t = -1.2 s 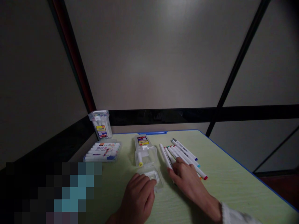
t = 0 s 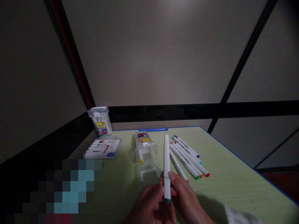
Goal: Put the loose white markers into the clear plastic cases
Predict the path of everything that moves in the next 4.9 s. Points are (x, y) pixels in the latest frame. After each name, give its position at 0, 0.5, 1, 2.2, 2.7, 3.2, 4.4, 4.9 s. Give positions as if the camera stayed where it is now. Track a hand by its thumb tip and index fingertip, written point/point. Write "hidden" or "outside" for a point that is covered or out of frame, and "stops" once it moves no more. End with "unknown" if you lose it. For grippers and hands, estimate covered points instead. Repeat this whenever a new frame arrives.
white marker with teal ends: (167, 167) (166, 170) (167, 174) (167, 180) (168, 179) (169, 183) (169, 188) (167, 187)
left hand: (161, 184)/(175, 197) (162, 193)/(176, 207) (163, 199)/(174, 214) (160, 198)/outside (165, 209)/(179, 216) (168, 217)/outside outside outside
right hand: (168, 172)/(163, 189) (166, 176)/(154, 186) (164, 179)/(155, 191) (166, 180)/(161, 194) (168, 179)/(162, 193) (166, 180)/(163, 197) (163, 188)/(162, 200) (164, 184)/(161, 202)

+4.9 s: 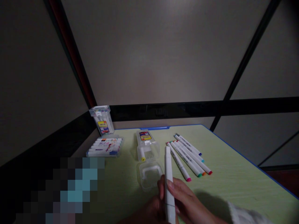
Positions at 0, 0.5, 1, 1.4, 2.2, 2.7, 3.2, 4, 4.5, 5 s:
white marker with teal ends: (169, 184) (168, 186) (179, 179) (188, 181) (172, 184) (166, 186) (165, 186) (156, 173) (157, 172) (154, 166)
left hand: (171, 223)/(182, 221) (164, 196)/outside (158, 189)/(165, 223) (159, 181)/(163, 208) (162, 191)/outside (165, 201)/(175, 218) (165, 195)/(173, 213) (161, 178)/(166, 195) (160, 177)/(170, 190) (159, 173)/(171, 195)
right hand: (166, 181)/(164, 199) (165, 187)/(160, 199) (176, 169)/(172, 178) (175, 184)/(172, 185) (170, 172)/(162, 185) (164, 173)/(162, 200) (162, 173)/(171, 194) (163, 175)/(165, 184) (161, 198)/(154, 180) (159, 188)/(152, 175)

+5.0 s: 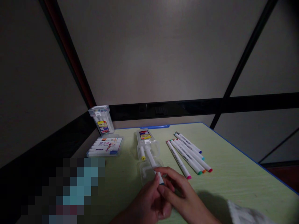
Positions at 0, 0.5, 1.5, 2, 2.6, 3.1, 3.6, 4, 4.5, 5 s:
white marker with teal ends: (154, 165) (153, 162) (146, 154) (146, 154) (147, 152) (146, 151) (146, 149) stops
left hand: (159, 172)/(171, 193) (158, 169)/(170, 187) (156, 166)/(162, 173) (155, 188)/(160, 190) (150, 176)/(158, 164) (150, 173)/(157, 162) (150, 171)/(155, 159) stops
right hand: (160, 187)/(152, 173) (160, 178)/(154, 166) (163, 176)/(154, 167) (163, 175)/(157, 173) (158, 193)/(148, 188) (158, 195)/(146, 189) stops

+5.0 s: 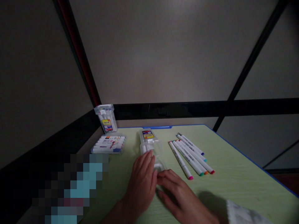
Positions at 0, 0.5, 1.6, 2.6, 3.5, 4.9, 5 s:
white marker with pink ends: (180, 160) (180, 160) (180, 160) (174, 158) (171, 145) (154, 162) (153, 163)
left hand: (153, 170)/(157, 157) (152, 171)/(158, 164) (153, 176)/(161, 176) (154, 178)/(162, 178) (155, 179)/(164, 179) (157, 180)/(164, 161) (156, 179)/(162, 161)
right hand: (160, 193)/(149, 186) (162, 192)/(151, 186) (179, 171)/(170, 165) (181, 170)/(171, 165) (174, 162)/(172, 150) (166, 176)/(159, 167) (166, 177)/(159, 170)

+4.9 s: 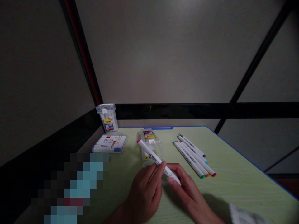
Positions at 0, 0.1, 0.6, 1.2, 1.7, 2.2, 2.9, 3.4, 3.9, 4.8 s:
white marker with pink ends: (158, 162) (157, 163) (156, 169) (161, 182) (168, 191) (168, 196) (170, 196) (175, 179) (175, 177) (163, 173)
left hand: (158, 181)/(165, 162) (157, 179)/(164, 161) (155, 184)/(169, 174) (172, 186)/(188, 169) (167, 194)/(176, 178) (167, 195)/(175, 179) (165, 185)/(172, 180) (168, 186)/(169, 171) (168, 185)/(169, 171) (165, 180)/(165, 170)
right hand: (168, 177)/(160, 168) (167, 178)/(160, 171) (172, 172)/(168, 177) (178, 168)/(177, 170) (177, 167)/(176, 171) (173, 175)/(169, 173) (169, 183)/(161, 167) (172, 193)/(166, 181) (169, 182)/(166, 182) (183, 158)/(173, 164)

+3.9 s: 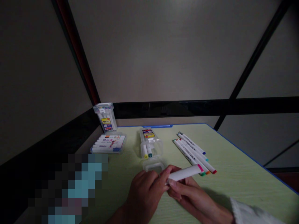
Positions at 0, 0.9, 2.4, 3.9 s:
white marker with pink ends: (175, 177) (164, 173) (166, 171) (167, 173)
left hand: (169, 184)/(170, 170) (165, 179)/(165, 169) (163, 178)/(164, 169) (153, 178)/(166, 166)
right hand: (170, 182)/(166, 181) (183, 156)/(173, 163) (185, 156)/(174, 166) (174, 186)/(168, 184)

